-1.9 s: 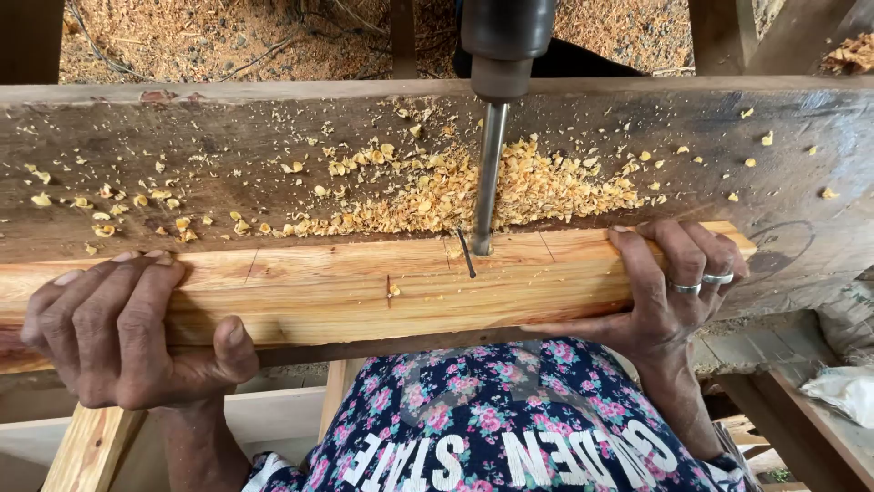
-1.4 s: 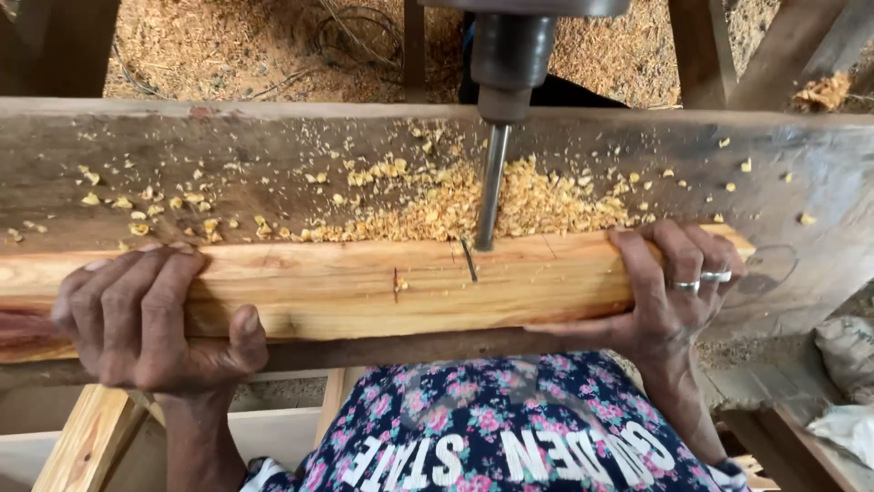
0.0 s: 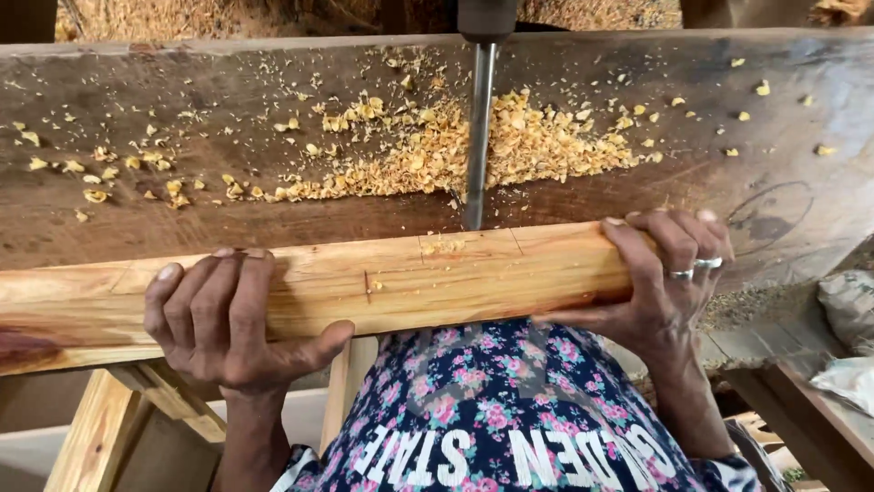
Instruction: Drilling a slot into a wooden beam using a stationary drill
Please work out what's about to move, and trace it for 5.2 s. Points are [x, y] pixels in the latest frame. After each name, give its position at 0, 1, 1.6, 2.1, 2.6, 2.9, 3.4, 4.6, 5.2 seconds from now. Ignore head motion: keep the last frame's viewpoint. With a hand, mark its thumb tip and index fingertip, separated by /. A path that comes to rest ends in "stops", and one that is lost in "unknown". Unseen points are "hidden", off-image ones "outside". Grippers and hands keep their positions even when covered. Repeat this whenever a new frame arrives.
long light wooden beam: [367, 287] [362, 271] [359, 268] [358, 262] [357, 255] [357, 250] [356, 245] [362, 272] [362, 265]
left hand: [347, 330]/[263, 260] [321, 297]/[266, 246] [309, 287]/[262, 238] [306, 281]/[258, 235] [305, 277]/[255, 226] [307, 273]/[254, 224] [299, 272]/[253, 217] [306, 286]/[267, 241] [302, 278]/[266, 235]
right hand: [537, 316]/[613, 229] [537, 298]/[625, 205] [535, 297]/[623, 208] [536, 292]/[629, 188] [539, 286]/[630, 190] [554, 285]/[636, 170] [555, 282]/[638, 166] [538, 299]/[623, 210] [539, 297]/[629, 207]

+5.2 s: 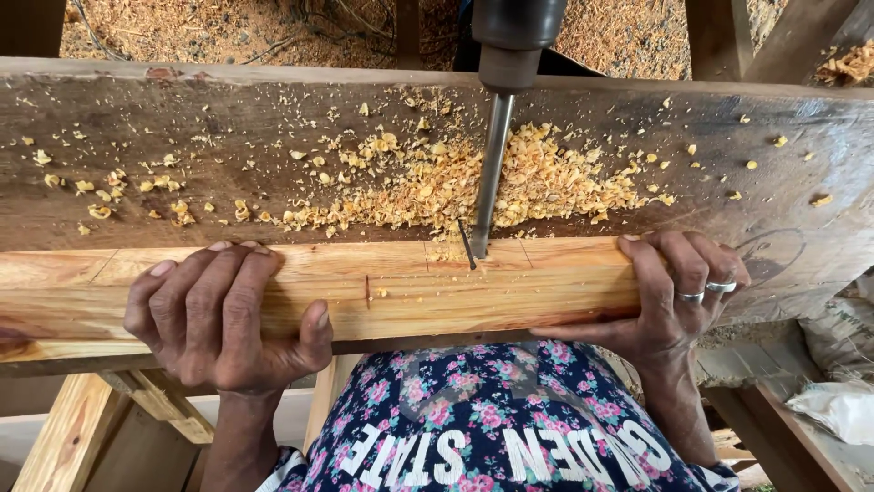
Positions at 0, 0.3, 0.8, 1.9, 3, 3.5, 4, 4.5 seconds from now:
long light wooden beam: [367, 291] [367, 286] [367, 276] [370, 288] [384, 309] [371, 331] [366, 290] [362, 277]
left hand: [310, 307]/[274, 258] [310, 303]/[274, 254] [308, 294]/[272, 243] [307, 300]/[276, 254] [450, 246]/[405, 231] [347, 362]/[274, 299] [305, 323]/[262, 262] [297, 303]/[254, 248]
right hand: [537, 327]/[631, 248] [542, 321]/[635, 240] [551, 315]/[642, 214] [541, 328]/[636, 241] [517, 350]/[614, 300] [517, 350]/[613, 296] [539, 326]/[623, 244] [540, 318]/[629, 230]

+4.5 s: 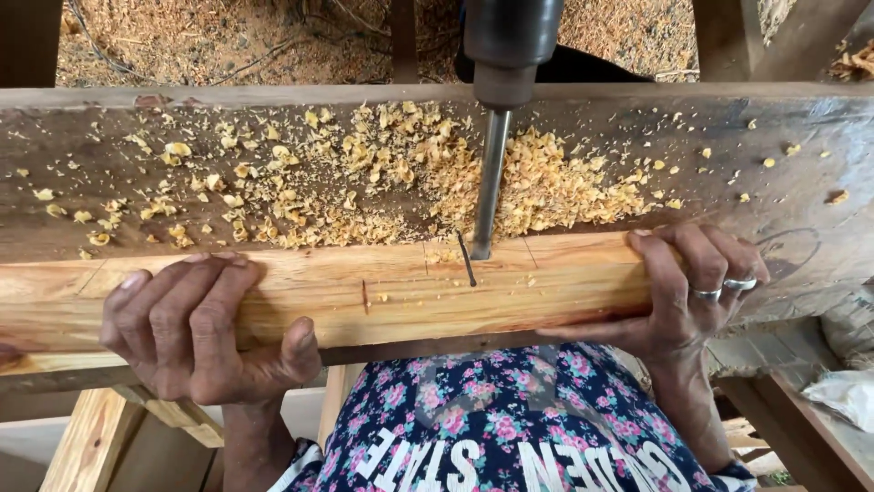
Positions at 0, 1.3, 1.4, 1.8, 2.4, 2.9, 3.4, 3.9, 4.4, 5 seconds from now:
long light wooden beam: [365, 295] [373, 303] [372, 310] [345, 332] [348, 317] [349, 315] [349, 312] [347, 310] [346, 305] [344, 297]
left hand: [299, 329]/[253, 270] [302, 325]/[261, 274] [302, 335]/[264, 284] [269, 365]/[244, 310] [275, 350]/[242, 297] [279, 345]/[243, 295] [278, 344]/[238, 294] [273, 339]/[239, 290] [269, 335]/[235, 283] [269, 332]/[231, 275]
right hand: [550, 329]/[642, 237] [556, 344]/[650, 248] [549, 340]/[639, 261] [513, 362]/[600, 283] [537, 345]/[616, 259] [537, 341]/[618, 252] [536, 345]/[620, 249] [535, 341]/[622, 245] [540, 340]/[627, 238] [544, 333]/[634, 226]

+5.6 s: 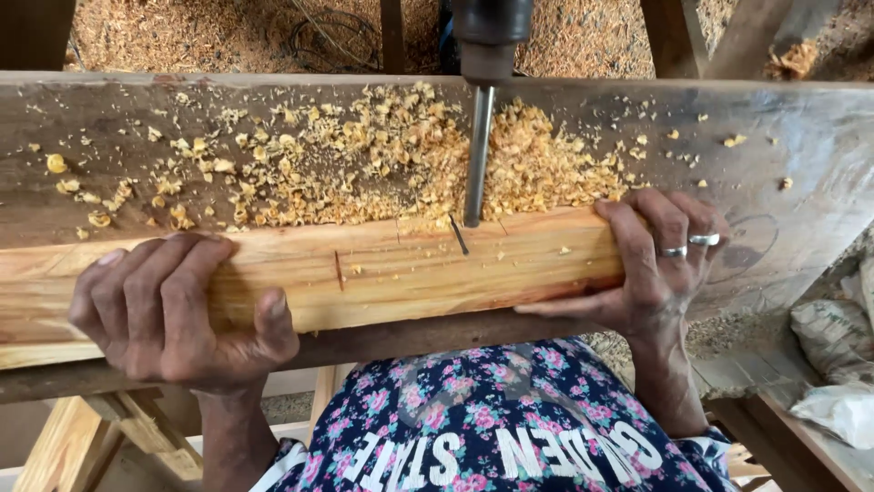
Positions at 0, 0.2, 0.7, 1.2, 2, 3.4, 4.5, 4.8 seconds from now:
long light wooden beam: [339, 275] [340, 281] [355, 304] [355, 290] [352, 277] [348, 278] [346, 285] [346, 267]
left hand: [265, 293]/[229, 246] [271, 296]/[231, 255] [286, 320]/[254, 278] [285, 310]/[250, 270] [282, 301]/[243, 257] [275, 301]/[241, 252] [272, 297]/[243, 255] [269, 285]/[238, 241]
right hand: [527, 303]/[608, 210] [517, 313]/[602, 223] [523, 336]/[598, 257] [531, 322]/[605, 234] [546, 306]/[614, 212] [526, 322]/[608, 230] [510, 330]/[599, 245] [533, 309]/[610, 214]

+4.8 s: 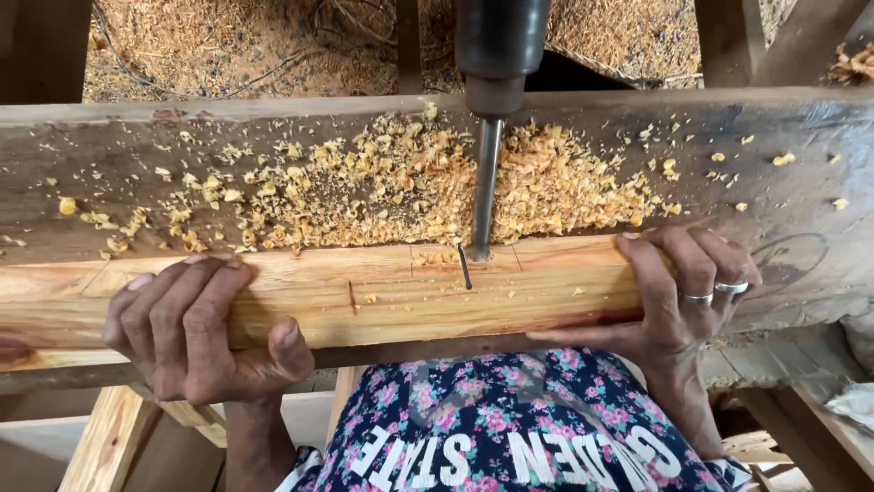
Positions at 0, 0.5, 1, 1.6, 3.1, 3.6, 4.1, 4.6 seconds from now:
long light wooden beam: [352, 297] [356, 302] [364, 298] [361, 326] [293, 385] [332, 404] [350, 367] [333, 366]
left hand: [275, 324]/[248, 272] [284, 325]/[253, 275] [294, 319]/[257, 266] [346, 313]/[330, 302] [196, 353]/[189, 357] [195, 402]/[188, 371] [382, 374]/[333, 326] [214, 397]/[175, 332]
right hand: [544, 333]/[632, 240] [530, 343]/[622, 261] [549, 344]/[643, 246] [513, 374]/[603, 314] [628, 331]/[641, 335] [628, 338]/[641, 322] [602, 361]/[615, 341] [609, 345]/[617, 322]

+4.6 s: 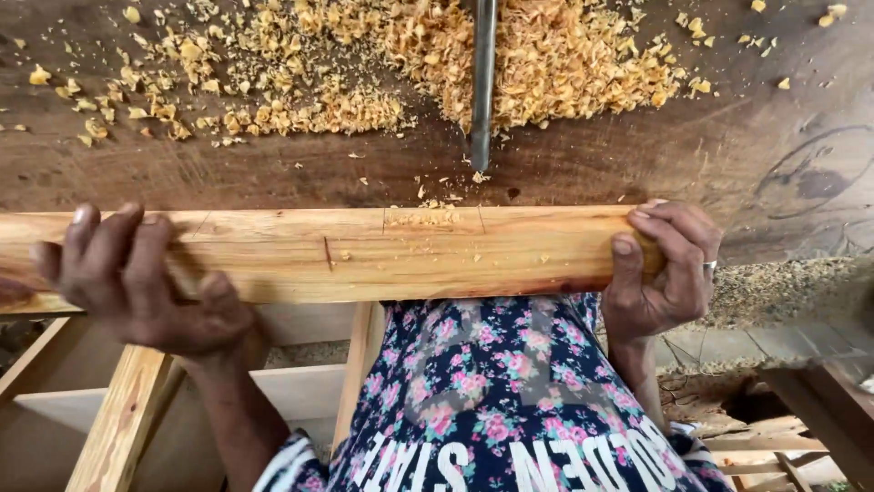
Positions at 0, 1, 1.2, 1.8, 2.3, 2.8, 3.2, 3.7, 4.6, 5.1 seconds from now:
long light wooden beam: [328, 256] [317, 197] [321, 200] [320, 196] [321, 194] [318, 191] [319, 190] [318, 191] [313, 177] [309, 168]
left hand: [203, 282]/[164, 224] [167, 221]/[147, 183] [176, 227]/[157, 188] [179, 219]/[151, 181] [177, 219]/[150, 180] [173, 210]/[146, 177] [171, 210]/[146, 175] [171, 211]/[151, 179] [162, 201]/[138, 167] [154, 190]/[127, 156]
right hand: [629, 238]/[637, 219] [656, 178]/[659, 174] [661, 175]/[662, 170] [667, 168]/[667, 164] [665, 169]/[668, 162] [669, 165]/[666, 162] [669, 164]/[667, 159] [669, 158]/[669, 156] [680, 140]/[676, 139] [682, 132]/[680, 129]

